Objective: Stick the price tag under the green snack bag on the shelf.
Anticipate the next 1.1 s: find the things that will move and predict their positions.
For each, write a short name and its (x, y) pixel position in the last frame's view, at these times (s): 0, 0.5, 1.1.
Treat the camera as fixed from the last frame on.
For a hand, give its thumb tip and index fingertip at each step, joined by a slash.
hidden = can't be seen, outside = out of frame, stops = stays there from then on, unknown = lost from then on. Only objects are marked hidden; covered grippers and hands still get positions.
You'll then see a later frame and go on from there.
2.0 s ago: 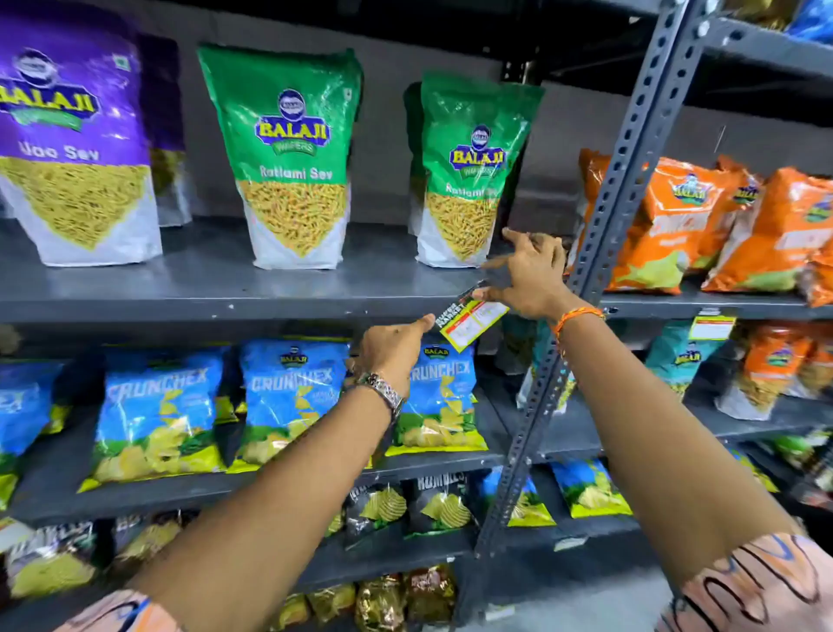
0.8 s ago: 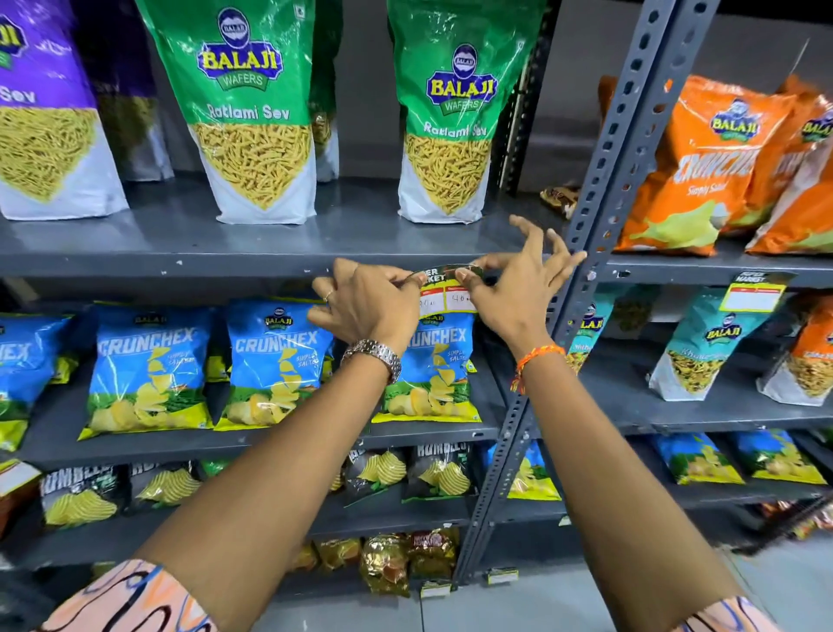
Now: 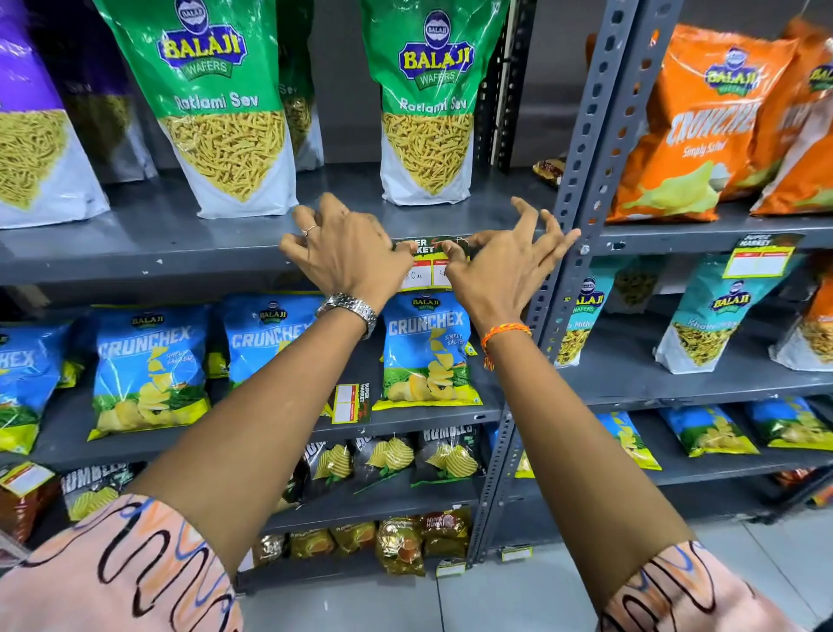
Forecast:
left hand: (413, 243)/(377, 250) (327, 247)/(319, 224) (304, 340)/(292, 306)
right hand: (447, 244)/(465, 253) (421, 233)/(438, 226) (440, 316)/(440, 332)

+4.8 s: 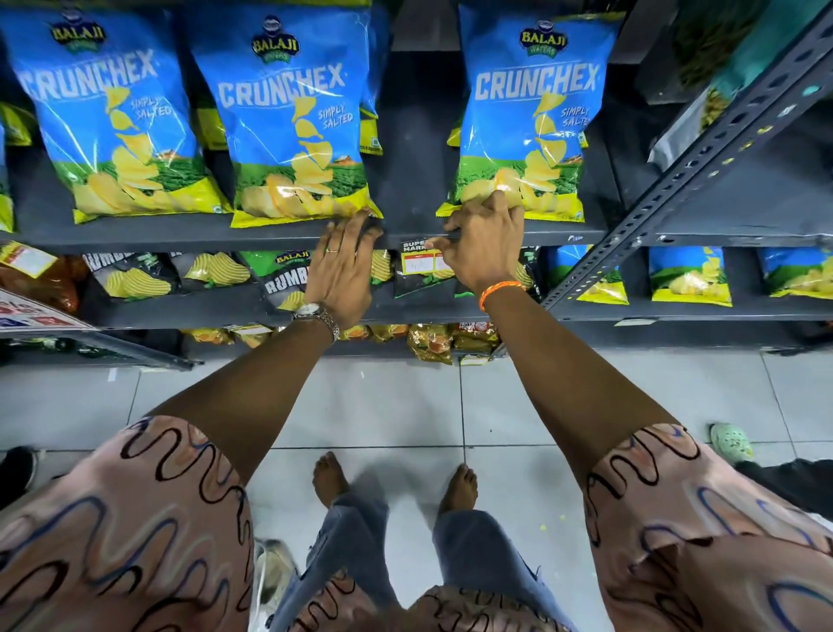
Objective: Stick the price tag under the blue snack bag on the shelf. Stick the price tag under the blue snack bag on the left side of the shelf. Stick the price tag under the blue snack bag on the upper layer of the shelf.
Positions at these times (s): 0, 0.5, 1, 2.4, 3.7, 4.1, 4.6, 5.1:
yellow supermarket price tag: (26, 258) (26, 258) (26, 258) outside outside outside outside outside
left hand: (357, 282)/(371, 232) (279, 284)/(288, 234) outside outside outside outside outside outside
right hand: (430, 241)/(452, 234) (401, 199)/(406, 198) (20, 237)/(33, 217) (13, 249)/(26, 247) outside/(24, 240) outside/(20, 240) outside outside

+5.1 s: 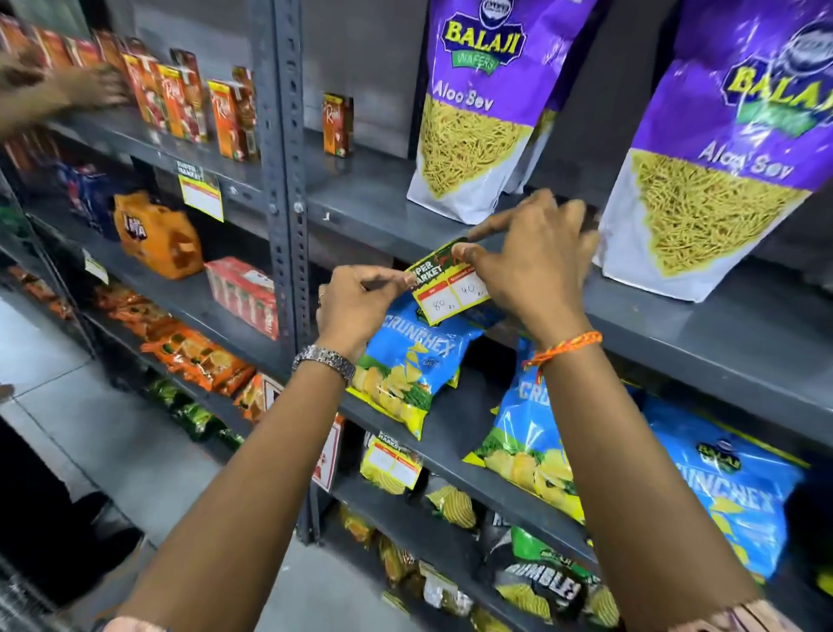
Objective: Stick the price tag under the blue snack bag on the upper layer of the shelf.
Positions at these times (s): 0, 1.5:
left hand: (417, 270)/(413, 274) (424, 236)/(403, 239)
right hand: (457, 237)/(474, 229) (486, 286)/(489, 288)

